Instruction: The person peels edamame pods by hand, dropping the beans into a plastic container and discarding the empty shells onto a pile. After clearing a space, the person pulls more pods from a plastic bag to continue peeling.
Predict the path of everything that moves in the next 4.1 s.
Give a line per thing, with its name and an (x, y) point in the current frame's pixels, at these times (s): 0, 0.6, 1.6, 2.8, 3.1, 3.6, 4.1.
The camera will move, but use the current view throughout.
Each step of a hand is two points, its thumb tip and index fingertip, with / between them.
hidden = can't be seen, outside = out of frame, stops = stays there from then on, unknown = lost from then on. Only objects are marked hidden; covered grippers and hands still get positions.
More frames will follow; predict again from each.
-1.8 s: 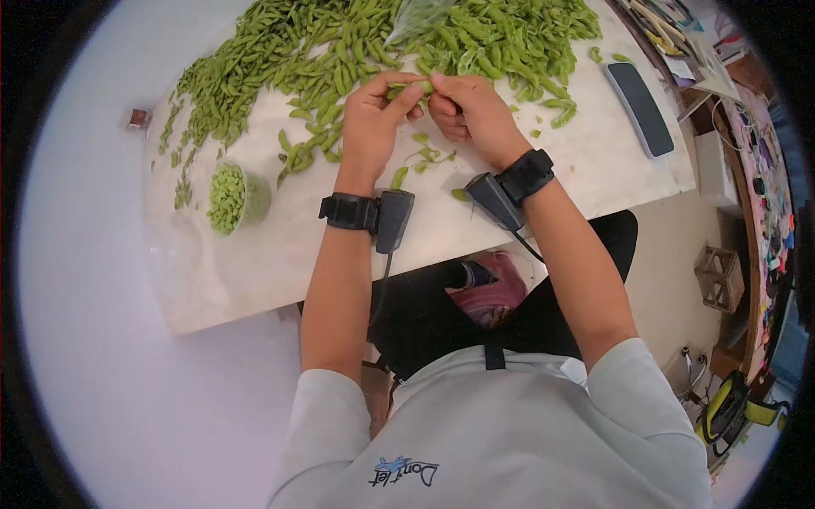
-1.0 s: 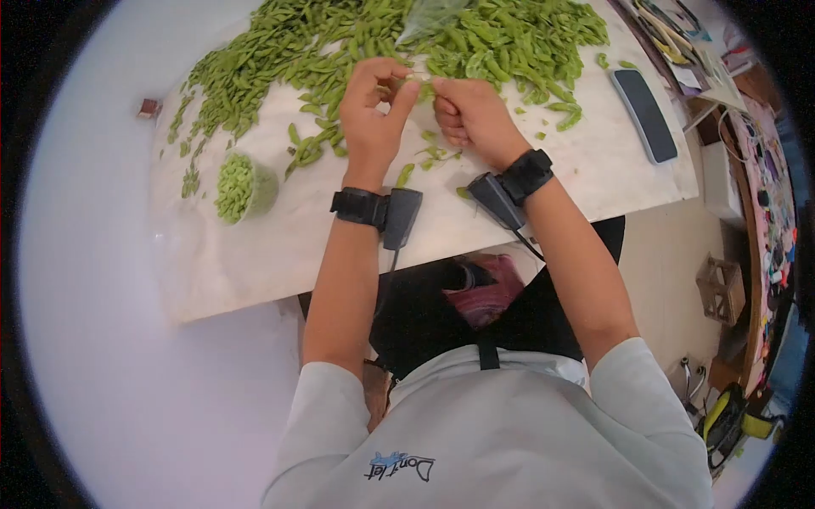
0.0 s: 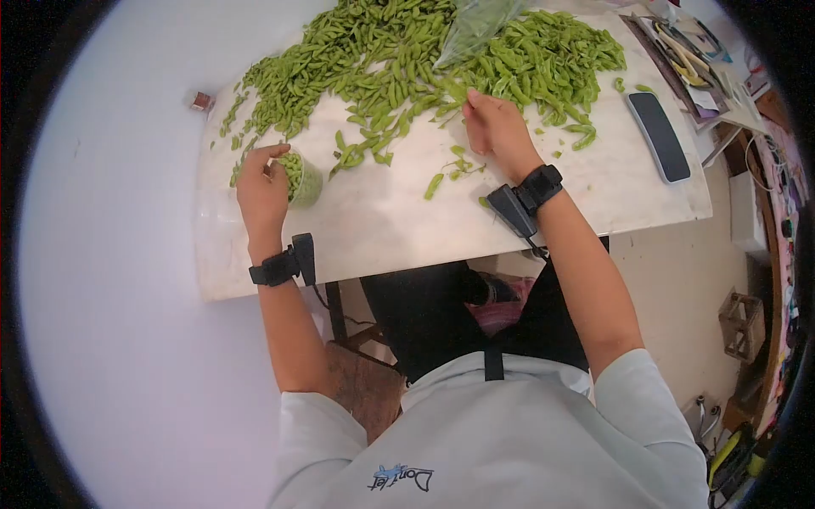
green edamame pod: hidden hidden (460, 87) (461, 107) (461, 104) (453, 106) (451, 102)
left hand: (276, 161)/(286, 150) (424, 68)/(408, 63) (454, 94)/(455, 87) (454, 102)/(452, 103) (457, 100)/(456, 97) (444, 91)/(443, 106) (442, 93)/(449, 99)
right hand: (471, 94)/(472, 119) (469, 98)/(459, 117) (468, 104)/(461, 120) (467, 105)/(485, 123) (468, 100)/(488, 119) (463, 111)/(464, 124) (454, 106)/(452, 116)

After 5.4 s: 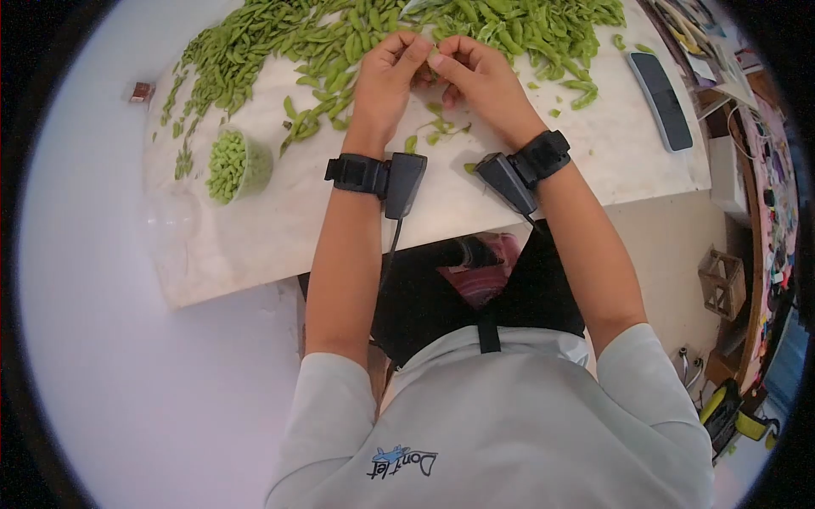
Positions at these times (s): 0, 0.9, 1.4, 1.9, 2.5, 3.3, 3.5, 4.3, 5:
left hand: (422, 42)/(429, 52) (425, 47)/(427, 40) (425, 51)/(425, 41) (420, 42)/(430, 46) (432, 45)/(430, 35) (428, 50)/(428, 35) (425, 42)/(419, 29) (436, 51)/(434, 43) (433, 49)/(435, 53)
right hand: (431, 61)/(433, 64) (443, 51)/(446, 49) (442, 52)/(442, 49) (439, 54)/(440, 52) (455, 39)/(454, 50) (448, 45)/(440, 52) (450, 46)/(444, 49) (450, 48)/(447, 57) (447, 50)/(451, 62)

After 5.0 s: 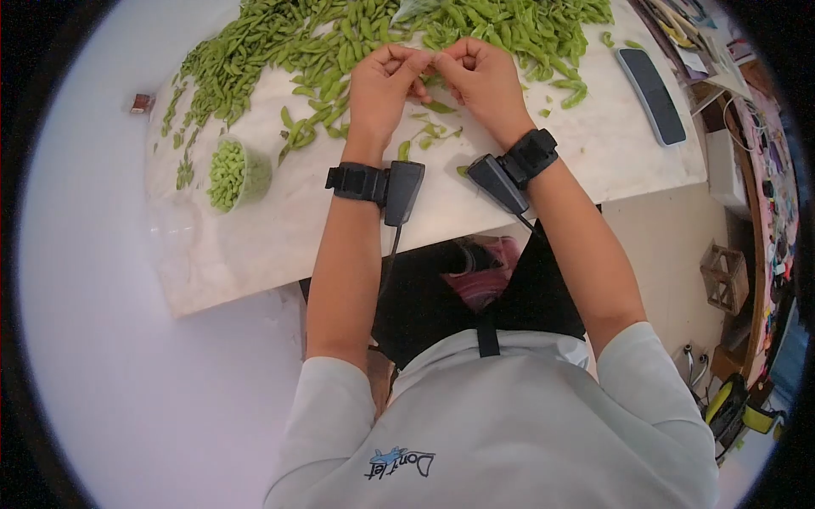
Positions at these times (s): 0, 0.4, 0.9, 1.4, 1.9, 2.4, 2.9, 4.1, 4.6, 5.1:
green edamame pod: hidden hidden hidden hidden hidden hidden (411, 51) (419, 65) (423, 67) (427, 62)
left hand: (422, 56)/(424, 59) (421, 55)/(424, 64) (247, 115)/(257, 117) (224, 149)/(222, 150) (215, 76)/(242, 78) (364, 30)/(352, 24) (404, 41)/(402, 34) (413, 67)/(405, 61) (422, 76)/(410, 74) (433, 68)/(420, 52)
right hand: (435, 57)/(440, 68) (432, 59)/(435, 70) (440, 53)/(444, 66) (444, 54)/(450, 66) (439, 60)/(443, 66) (447, 53)/(446, 53) (427, 54)/(426, 65) (429, 66)/(433, 88) (434, 66)/(446, 89) (440, 59)/(439, 86)

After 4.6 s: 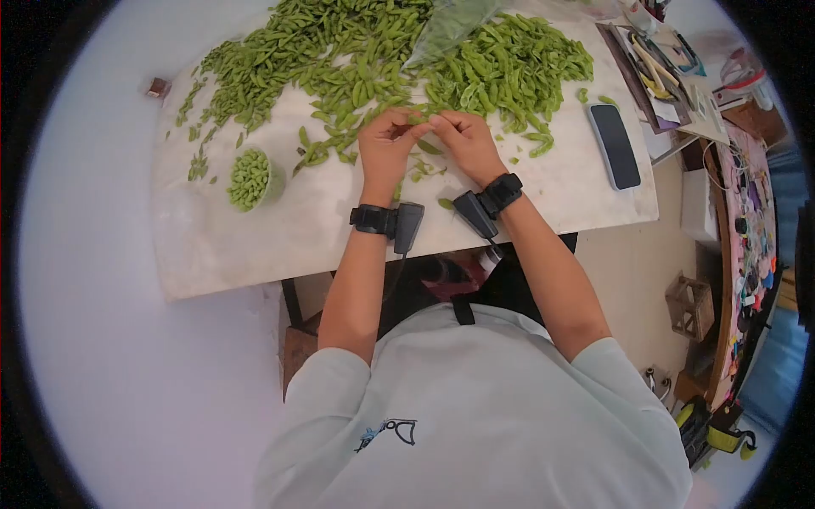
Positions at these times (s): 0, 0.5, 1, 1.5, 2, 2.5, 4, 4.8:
left hand: (422, 125)/(413, 122) (432, 122)/(424, 108) (436, 123)/(428, 100) (436, 129)/(434, 112) (430, 129)/(435, 110) (419, 115)/(423, 106) stops
right hand: (432, 120)/(438, 137) (437, 115)/(434, 135) (443, 112)/(448, 137) (449, 109)/(452, 135) (448, 109)/(451, 133) (434, 115)/(433, 119) stops

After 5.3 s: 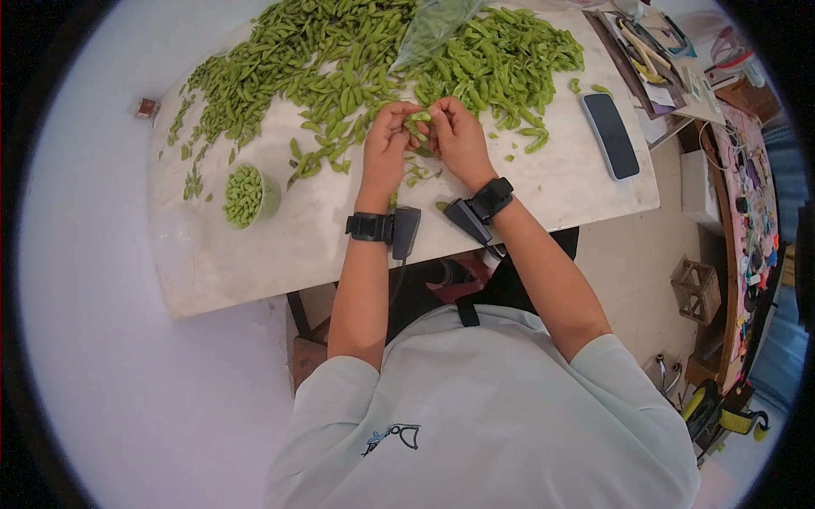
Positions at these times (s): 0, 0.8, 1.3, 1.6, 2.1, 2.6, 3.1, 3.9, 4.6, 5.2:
green edamame pod: (418, 123) (419, 122) (429, 114) (426, 115) (427, 116) (419, 119) (414, 117) (391, 132) (409, 129) (411, 125)
left hand: (412, 130)/(415, 110) (423, 129)/(418, 116) (338, 135)/(332, 128) (244, 188)/(236, 184) (230, 200)/(235, 186) (408, 132)/(399, 119) (411, 133)/(400, 124) (381, 132)/(379, 125) (405, 136)/(399, 130) (408, 140)/(404, 127)
right hand: (433, 112)/(433, 118) (430, 114)/(430, 120) (431, 114)/(433, 120) (427, 114)/(429, 120) (428, 114)/(430, 120) (434, 112)/(431, 118) (432, 113)/(431, 119) (406, 144)/(409, 140) (417, 134)/(417, 130) (418, 141)/(426, 140)

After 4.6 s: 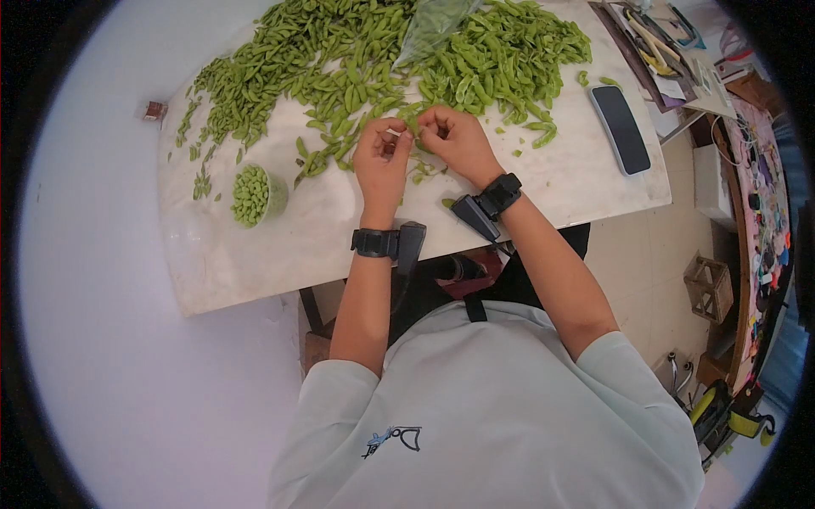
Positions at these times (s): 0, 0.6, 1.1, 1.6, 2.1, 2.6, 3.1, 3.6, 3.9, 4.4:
bunch of empty edamame shells: hidden hidden hidden hidden hidden hidden hidden (420, 114) (420, 114) (433, 104)
left hand: (408, 133)/(403, 127) (413, 137)/(407, 124) (410, 134)/(405, 126) (405, 133)/(404, 125) (414, 138)/(412, 128) (403, 132)/(407, 129) (247, 191)/(239, 188) (357, 117)/(349, 100) (393, 87)/(384, 70) (367, 103)/(363, 84)
right hand: (421, 131)/(421, 126) (422, 138)/(430, 137) (419, 136)/(427, 138) (421, 130)/(424, 132) (423, 138)/(435, 138) (420, 139)/(432, 141) (452, 100)/(441, 104) (443, 106)/(445, 126) (444, 103)/(441, 118) (416, 107)/(403, 100)

